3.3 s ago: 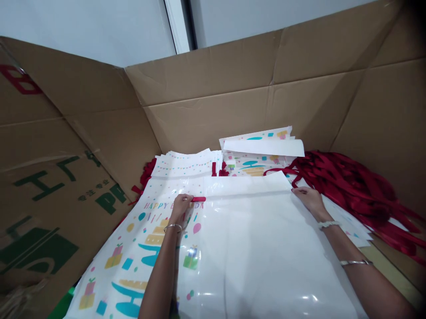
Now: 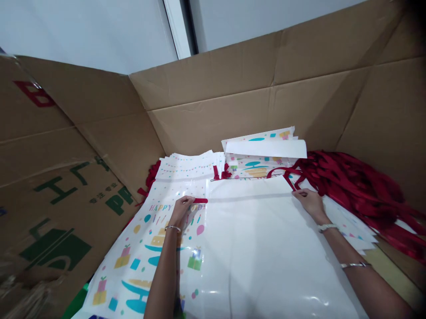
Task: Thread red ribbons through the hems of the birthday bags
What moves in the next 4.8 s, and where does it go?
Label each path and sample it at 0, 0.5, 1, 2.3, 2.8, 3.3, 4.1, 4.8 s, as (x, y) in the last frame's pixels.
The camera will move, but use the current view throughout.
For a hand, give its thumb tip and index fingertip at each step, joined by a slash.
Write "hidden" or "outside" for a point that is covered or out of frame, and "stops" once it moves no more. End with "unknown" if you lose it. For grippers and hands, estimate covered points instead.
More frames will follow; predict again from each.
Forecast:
red ribbon: hidden hidden hidden hidden hidden (348, 172) hidden (293, 235)
left hand: (195, 198)/(193, 201) (192, 195)/(193, 205) (193, 195)/(192, 205) (187, 194)/(187, 195) (196, 195)/(194, 193) (254, 232)/(259, 215) (255, 227)/(256, 210) (226, 195)/(226, 194)
right hand: (294, 193)/(295, 194) (293, 192)/(295, 194) (292, 192)/(295, 194) (316, 184)/(317, 183) (312, 174)/(319, 178) (320, 164)/(340, 167) unknown

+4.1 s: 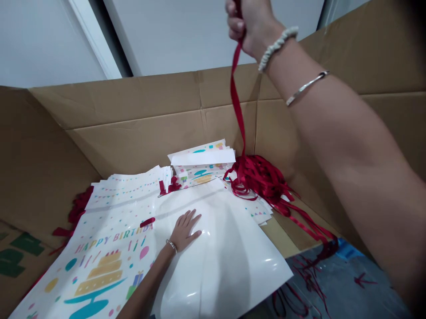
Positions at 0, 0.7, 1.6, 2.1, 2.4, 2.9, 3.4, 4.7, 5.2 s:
red ribbon: hidden (222, 228) (217, 253) (217, 248) (218, 250) (221, 252) stops
thin metal threading rod: (184, 188) (184, 188) (184, 188) (184, 188) (184, 188) (196, 216) (208, 246) (207, 241) (205, 238)
left hand: (199, 231)/(201, 216) (164, 210)/(168, 209) (166, 221)/(170, 215) (170, 204)/(174, 208) (165, 205)/(169, 208) (165, 205)/(167, 210) (166, 205)/(168, 210) (169, 206)/(167, 216) (164, 206)/(170, 206)

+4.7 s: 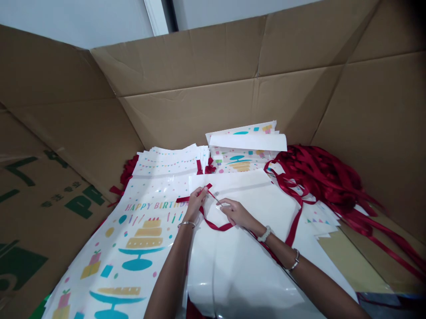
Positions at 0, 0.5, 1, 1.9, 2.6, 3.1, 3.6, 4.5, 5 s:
white birthday gift bag: (253, 246) (253, 246) (253, 246) (253, 246) (253, 246) (248, 247) (252, 241) (241, 251) (243, 252)
red ribbon: (274, 257) (273, 254) (270, 254) (272, 258) (270, 241) (328, 227) (326, 219) (320, 221) (321, 220)
thin metal threading rod: (253, 237) (252, 233) (249, 234) (253, 240) (263, 219) hidden hidden hidden hidden
left hand: (209, 187)/(204, 197) (205, 186)/(209, 188) (212, 188)/(213, 189) (207, 187)/(208, 187) (224, 198)/(221, 189) (228, 213)/(229, 198) (274, 196)/(272, 188) (261, 208)/(262, 196) (261, 208)/(262, 196)
right hand: (220, 207)/(216, 206) (220, 207)/(216, 206) (220, 205)/(217, 206) (209, 193)/(209, 199) (227, 184)/(231, 185) (285, 191)/(288, 192) (286, 185)/(290, 185) (282, 197)/(283, 195) (277, 197)/(279, 196)

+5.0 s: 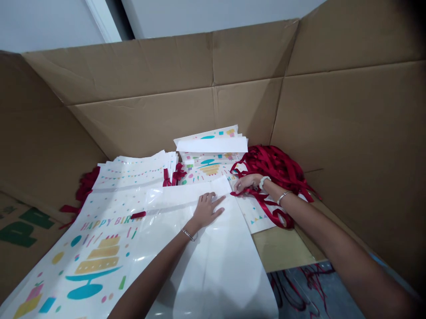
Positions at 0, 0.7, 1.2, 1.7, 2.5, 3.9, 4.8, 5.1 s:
red ribbon: (138, 215) (138, 215) (138, 215) (138, 215) (138, 215) (138, 215) (135, 220) (131, 225)
red ribbon: (270, 213) (270, 211) (270, 213) (273, 213) (273, 202) (268, 195) hidden hidden
right hand: (236, 197)/(239, 195) (239, 196)/(242, 193) (234, 196)/(239, 195) (243, 194)/(243, 192) (266, 186)/(269, 185) (282, 178)/(285, 178) (245, 189)/(248, 189) (228, 194)/(232, 194)

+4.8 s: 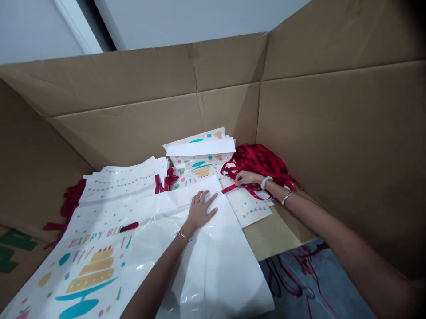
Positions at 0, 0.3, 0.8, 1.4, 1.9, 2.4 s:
red ribbon: (129, 227) (126, 232) (126, 232) (126, 232) (125, 235) (125, 235)
right hand: (235, 187)/(238, 187) (220, 193)/(224, 193) (232, 186)/(241, 186) (232, 190)/(235, 190) (222, 194)/(226, 196) (220, 192)/(226, 189)

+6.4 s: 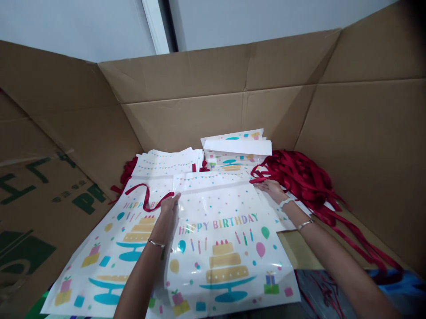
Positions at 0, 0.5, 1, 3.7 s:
white birthday gift bag: hidden (225, 239) (226, 239) (214, 238)
red ribbon: (148, 202) (152, 197) (157, 191) (165, 191)

